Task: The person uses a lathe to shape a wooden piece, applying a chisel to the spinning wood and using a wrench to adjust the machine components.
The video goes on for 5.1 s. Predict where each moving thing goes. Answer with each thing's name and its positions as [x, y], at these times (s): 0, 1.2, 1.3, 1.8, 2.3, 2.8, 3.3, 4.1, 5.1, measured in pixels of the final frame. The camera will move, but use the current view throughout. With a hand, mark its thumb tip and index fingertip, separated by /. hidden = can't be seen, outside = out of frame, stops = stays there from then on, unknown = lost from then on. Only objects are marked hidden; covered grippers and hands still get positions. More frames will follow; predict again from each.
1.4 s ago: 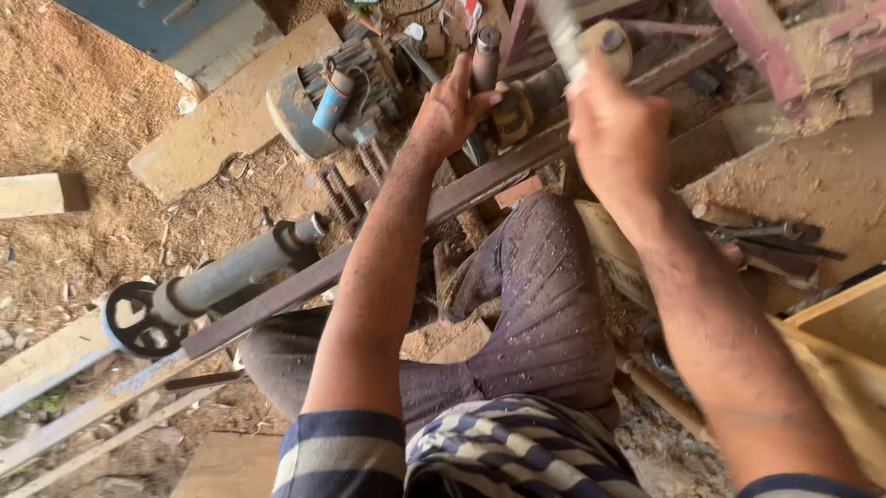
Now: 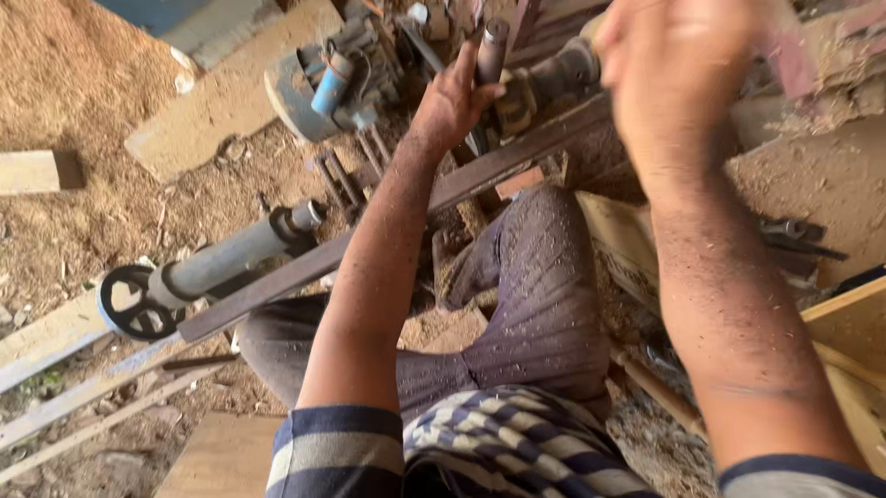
wooden tool handle with metal ferrule: [491, 57] [487, 53] [487, 60] [486, 50] [492, 42] [508, 160] [522, 248] [535, 292] [500, 303]
silver open-ended wrench: hidden [518, 37] [539, 17] [531, 27] [524, 37] [651, 251] [625, 294] [616, 297] [598, 305]
left hand: [502, 88]/[477, 50] [501, 84]/[475, 49] [502, 84]/[469, 39] [496, 83]/[472, 50] [500, 91]/[470, 38] [521, 168]/[515, 153] [491, 233]/[493, 216] [504, 288]/[533, 300] [509, 312]/[499, 286]
right hand: [605, 14]/[595, 46] [554, 35]/[553, 50] [555, 27]/[560, 41] outside/[595, 12] [549, 58]/[554, 88] [593, 259]/[592, 229] [558, 282]/[579, 241] [546, 300]/[558, 261] [581, 298]/[565, 293]

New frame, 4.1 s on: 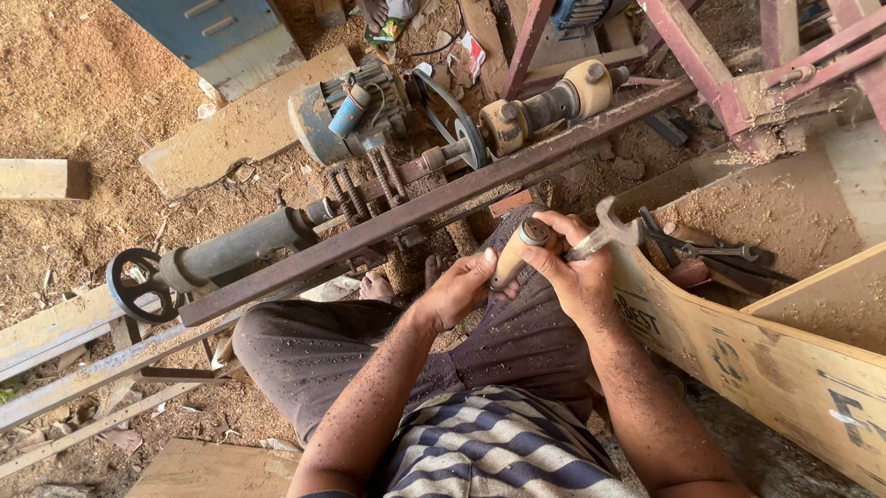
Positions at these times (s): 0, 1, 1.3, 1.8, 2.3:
wooden tool handle with metal ferrule: [516, 253] [485, 269] [484, 266] [463, 237] [453, 124]
silver open-ended wrench: [584, 248] [571, 263] [575, 257] [521, 275] [531, 259]
left hand: [489, 252]/[514, 271] [492, 278]/[485, 252] [493, 279]/[485, 252] [466, 246]/[478, 237] [492, 151]/[481, 159]
right hand: [525, 250]/[536, 219] [556, 257]/[542, 255] [562, 252]/[546, 255] [508, 279]/[498, 276] [523, 264]/[509, 254]

